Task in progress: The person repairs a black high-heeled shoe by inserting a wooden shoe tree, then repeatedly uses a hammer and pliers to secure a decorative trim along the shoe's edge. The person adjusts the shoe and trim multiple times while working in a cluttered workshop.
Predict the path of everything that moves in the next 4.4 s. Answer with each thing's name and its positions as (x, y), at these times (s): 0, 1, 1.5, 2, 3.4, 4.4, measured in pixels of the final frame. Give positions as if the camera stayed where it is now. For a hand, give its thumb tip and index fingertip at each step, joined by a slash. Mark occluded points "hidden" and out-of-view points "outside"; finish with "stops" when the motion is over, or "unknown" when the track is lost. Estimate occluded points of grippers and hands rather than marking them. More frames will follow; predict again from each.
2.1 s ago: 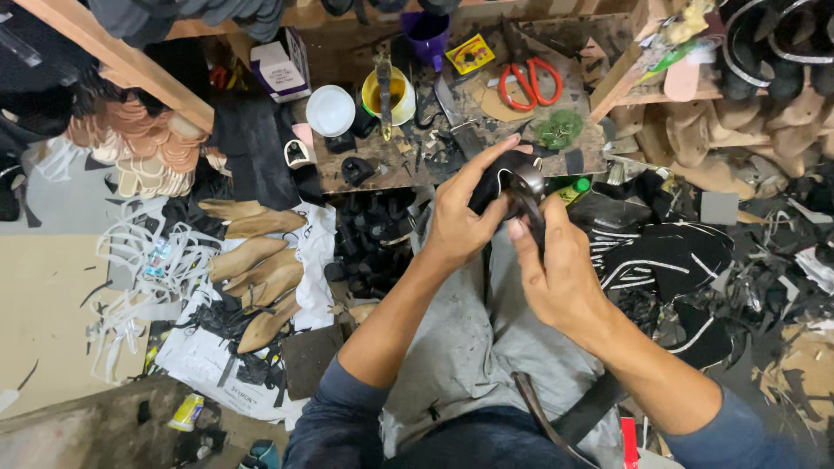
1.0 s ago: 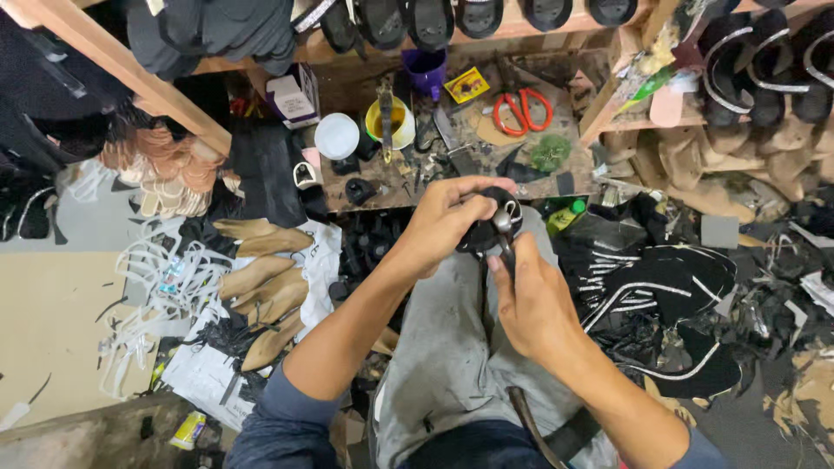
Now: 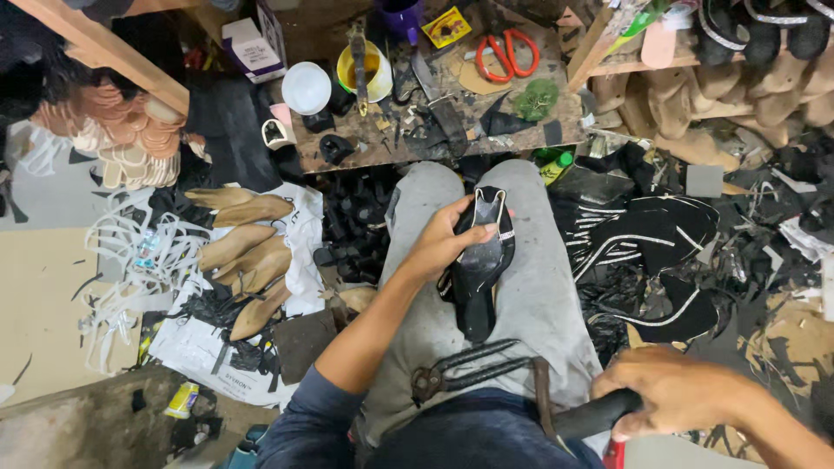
black shoe on wooden last: (480, 261) (475, 275) (501, 268) (494, 279) (441, 242) (506, 169)
black-handled metal pliers: (463, 370) (463, 370) (463, 370) (463, 370) (463, 370) (444, 358)
black-handled cobbler's hammer: (584, 417) (531, 227) (539, 377) (563, 361) stops
left hand: (493, 232)/(499, 205) (488, 235)/(489, 209) (501, 258)/(499, 229) (493, 270)/(497, 245) (386, 186)/(458, 170) (521, 193)/(513, 134)
right hand: (628, 438)/(600, 403) (531, 239)/(544, 223) (550, 324)/(555, 309) (535, 270)/(532, 232) (457, 331)/(477, 275) (448, 364)/(451, 345)

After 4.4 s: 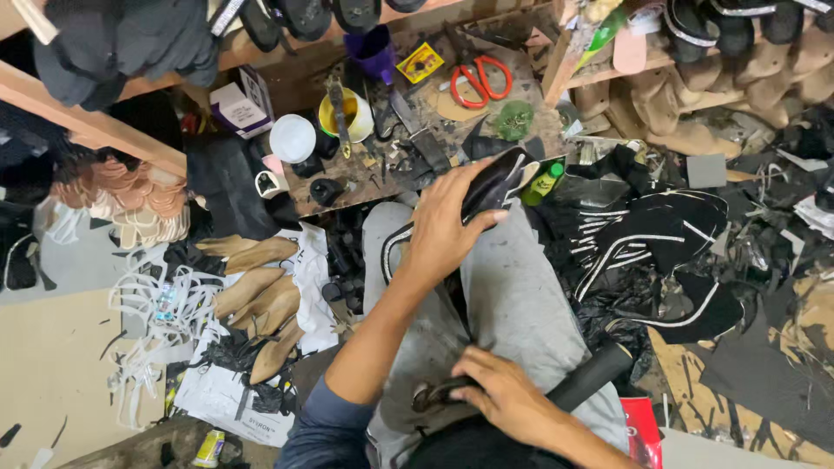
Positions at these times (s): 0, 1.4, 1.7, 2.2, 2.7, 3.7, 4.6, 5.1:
black shoe on wooden last: (485, 195) (496, 221) (484, 226) (490, 218) (492, 226) (488, 242) (457, 270) (452, 297)
black-handled metal pliers: (450, 390) (554, 234) (514, 231) (524, 218) (524, 208) (533, 217) (485, 406) (480, 398)
black-handled cobbler's hammer: (584, 380) (584, 380) (584, 380) (584, 380) (584, 380) (584, 380) (611, 390) (623, 394)
left hand: (503, 217)/(486, 161) (490, 216)/(501, 180) (479, 211)/(487, 178) (490, 208)/(496, 177) (488, 200)/(494, 174) (491, 203)/(501, 186) (455, 201)/(474, 190) (431, 228)/(464, 215)
right hand: (455, 395)/(456, 375) (564, 267)/(554, 239) (533, 255)/(533, 236) (533, 244)/(543, 229) (551, 235)/(551, 218) (526, 234)/(536, 238) (533, 391)/(540, 360) (653, 390)/(633, 362)

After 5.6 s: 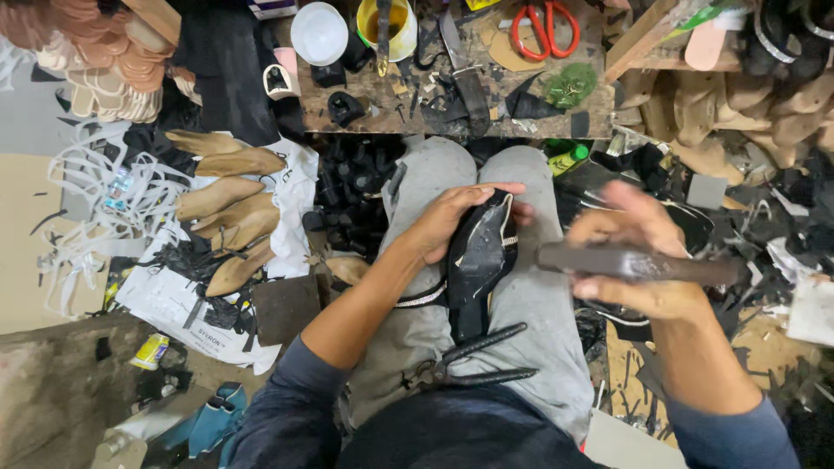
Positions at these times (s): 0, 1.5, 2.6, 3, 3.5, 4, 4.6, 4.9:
black shoe on wooden last: (478, 261) (486, 221) (471, 220) (467, 223) (471, 224) (481, 222) (462, 175) (464, 163)
black-handled metal pliers: (472, 362) (472, 362) (472, 362) (472, 362) (472, 362) (472, 362) (449, 354) (476, 301)
black-handled cobbler's hammer: (632, 266) (682, 248) (721, 291) (628, 236) (634, 280) (585, 283) (564, 400) (564, 400)
left hand: (490, 192)/(522, 191) (498, 226)/(492, 185) (494, 215)/(488, 188) (494, 216)/(490, 181) (497, 217)/(489, 191) (502, 227)/(498, 192) (474, 176)/(443, 126) (482, 162)/(445, 93)
right hand: (574, 265)/(573, 232) (632, 248)/(665, 216) (599, 265)/(607, 250) (575, 241)/(571, 242) (548, 261)/(551, 255) (546, 285)/(550, 265) (466, 352)/(459, 327) (483, 312)/(489, 311)

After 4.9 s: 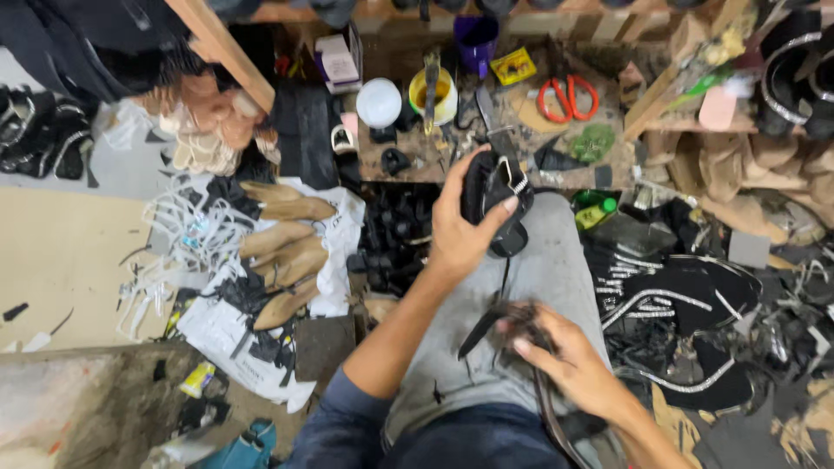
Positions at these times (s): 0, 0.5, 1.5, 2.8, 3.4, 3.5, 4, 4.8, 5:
black shoe on wooden last: (498, 202) (510, 227) (505, 217) (515, 209) (495, 186) (488, 178) (484, 165) (492, 186) (493, 191)
black-handled metal pliers: (508, 328) (558, 289) (535, 227) (556, 189) (567, 173) (566, 172) (560, 159) (592, 204) (563, 240)
left hand: (513, 202)/(482, 146) (527, 238)/(513, 185) (481, 187)/(510, 166) (508, 203)/(500, 131) (504, 191)/(473, 126) (500, 184)/(468, 119) (489, 180)/(465, 116) (518, 176)/(476, 109) (496, 174)/(468, 109)
right hand: (515, 341)/(521, 341) (548, 296)/(523, 278) (522, 249)/(533, 238) (521, 203)/(541, 189) (537, 200)/(556, 187) (533, 198)/(552, 185) (537, 177)/(564, 153) (589, 212)/(598, 195) (572, 256)/(565, 245)

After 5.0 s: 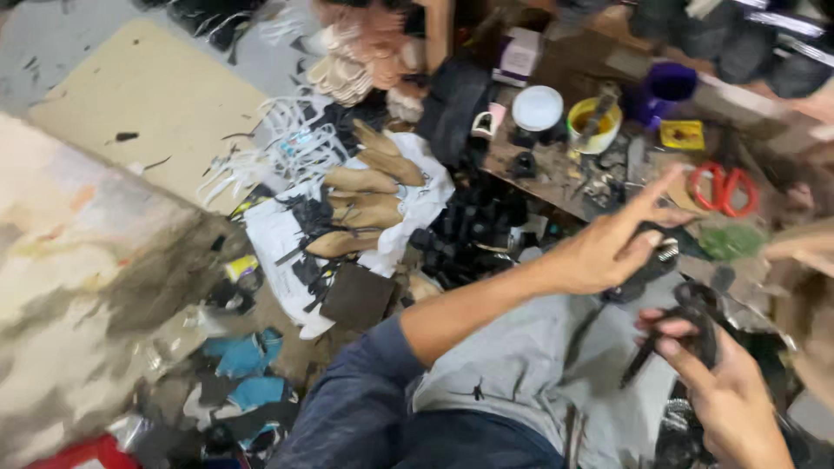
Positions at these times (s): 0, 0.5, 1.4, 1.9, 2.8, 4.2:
black shoe on wooden last: (645, 254) (648, 286) (642, 291) (622, 290) (609, 286) (582, 342)
black-handled metal pliers: (678, 332) (614, 319) (592, 312) (570, 308) (537, 316) (509, 420)
left hand: (655, 239)/(669, 166) (637, 275)/(667, 201) (630, 283)/(679, 219) (617, 289)/(664, 237) (594, 295)/(628, 245) (630, 291)/(631, 312)
right hand: (673, 351)/(671, 337) (625, 350)/(616, 328) (623, 342)/(646, 333) (601, 341)/(623, 340) (553, 359)/(568, 352) outside

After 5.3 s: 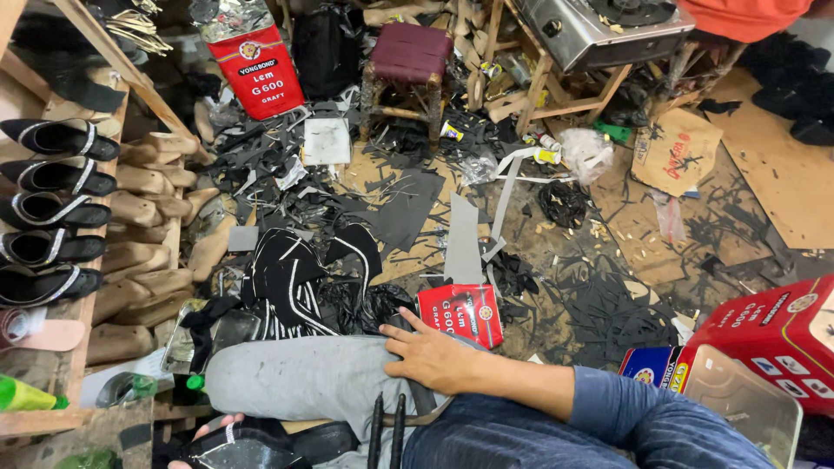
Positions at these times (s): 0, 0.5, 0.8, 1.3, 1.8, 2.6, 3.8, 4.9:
black shoe on wooden last: (267, 446) outside outside outside outside outside outside outside
black-handled cobbler's hammer: (422, 397) (376, 397) (310, 408) (280, 376) (250, 467) outside outside hidden
left hand: (148, 453)/(192, 403) outside outside outside outside outside outside outside
right hand: (405, 372)/(391, 368) (392, 403)/(374, 378) (313, 458)/(297, 433) outside outside outside outside outside

